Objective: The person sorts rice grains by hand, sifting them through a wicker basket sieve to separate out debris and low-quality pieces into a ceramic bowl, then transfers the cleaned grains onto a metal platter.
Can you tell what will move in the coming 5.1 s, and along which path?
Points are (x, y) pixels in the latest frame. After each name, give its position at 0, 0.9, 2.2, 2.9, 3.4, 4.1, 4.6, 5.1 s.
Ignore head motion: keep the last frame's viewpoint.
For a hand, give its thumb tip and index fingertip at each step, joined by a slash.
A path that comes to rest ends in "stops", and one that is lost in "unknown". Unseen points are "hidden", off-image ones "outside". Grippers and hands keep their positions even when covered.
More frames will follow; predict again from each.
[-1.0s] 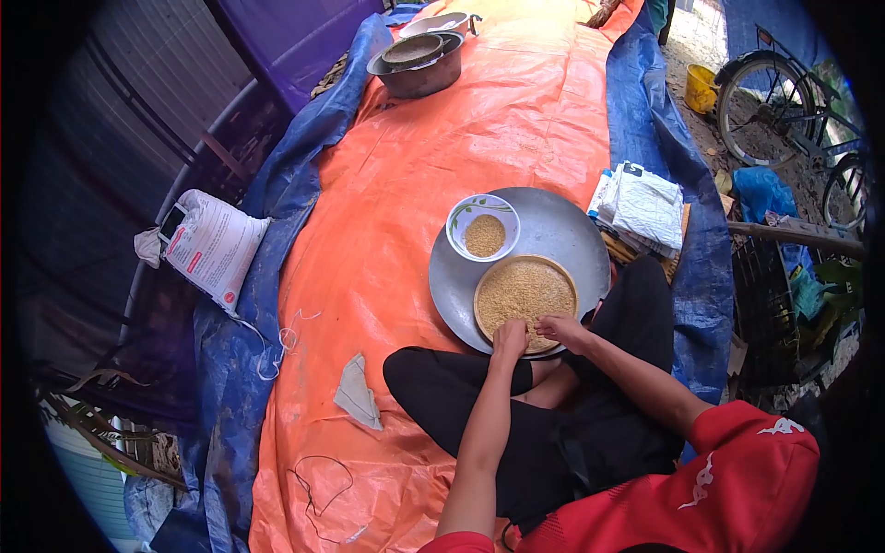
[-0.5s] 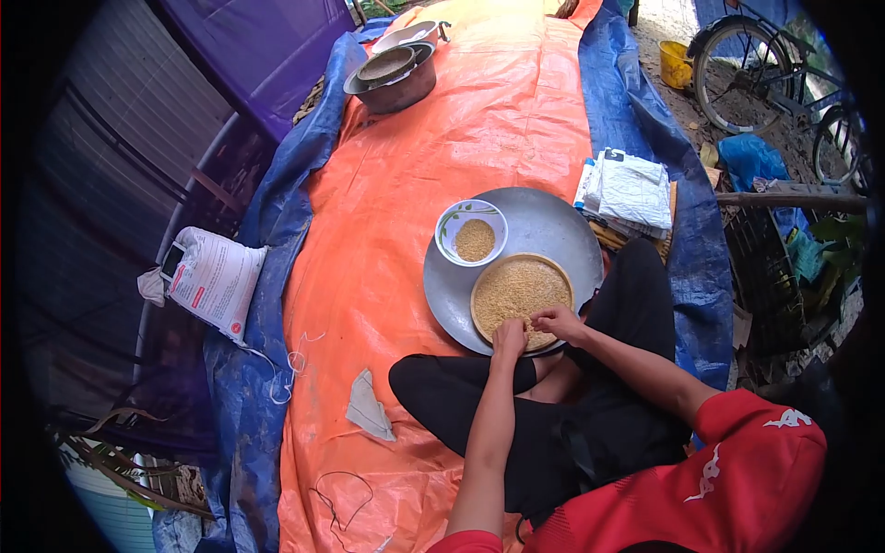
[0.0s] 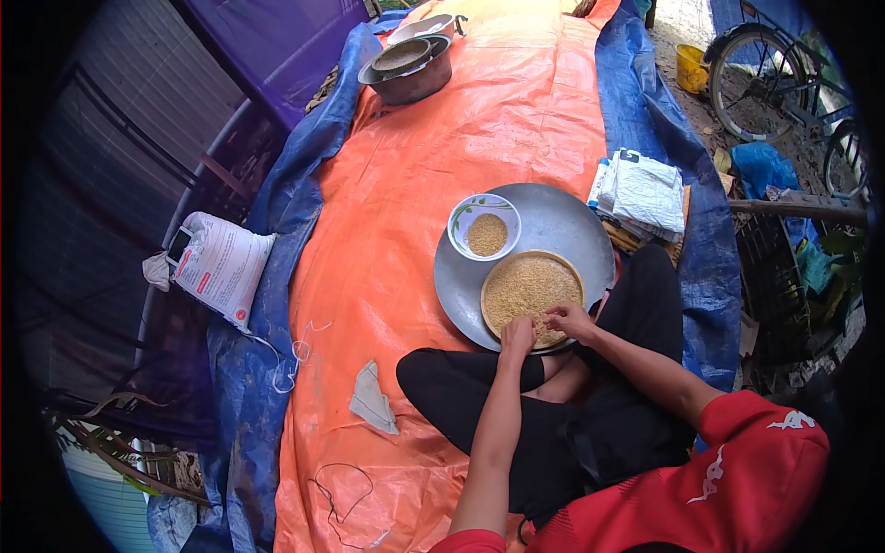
left hand: (533, 327)/(531, 325) (538, 316)/(540, 312) (540, 311)/(539, 310) (530, 320)/(529, 317) (527, 314)/(525, 314) (534, 322)/(532, 318) (531, 318)/(529, 319) (547, 310)/(545, 308)

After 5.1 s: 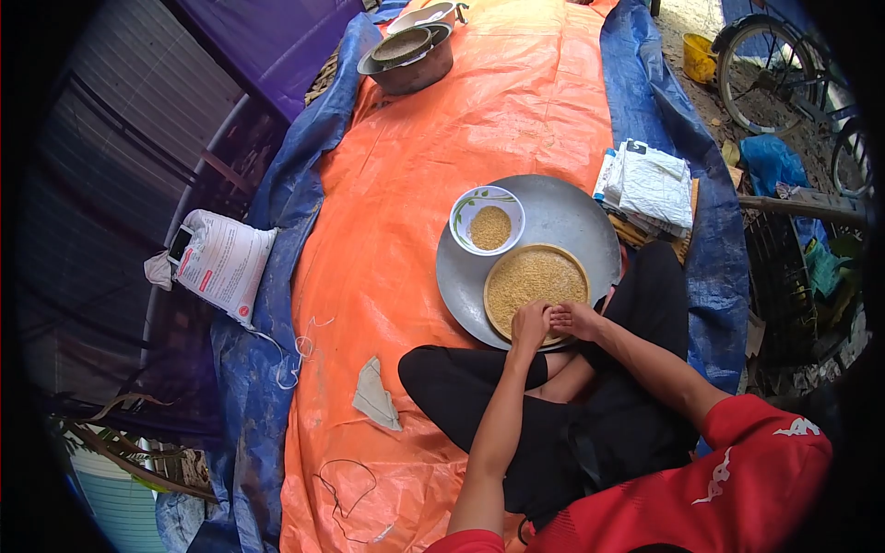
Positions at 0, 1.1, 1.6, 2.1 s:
left hand: (551, 308)/(549, 305) (540, 319)/(537, 319) (541, 307)/(538, 307) (549, 307)/(545, 304)

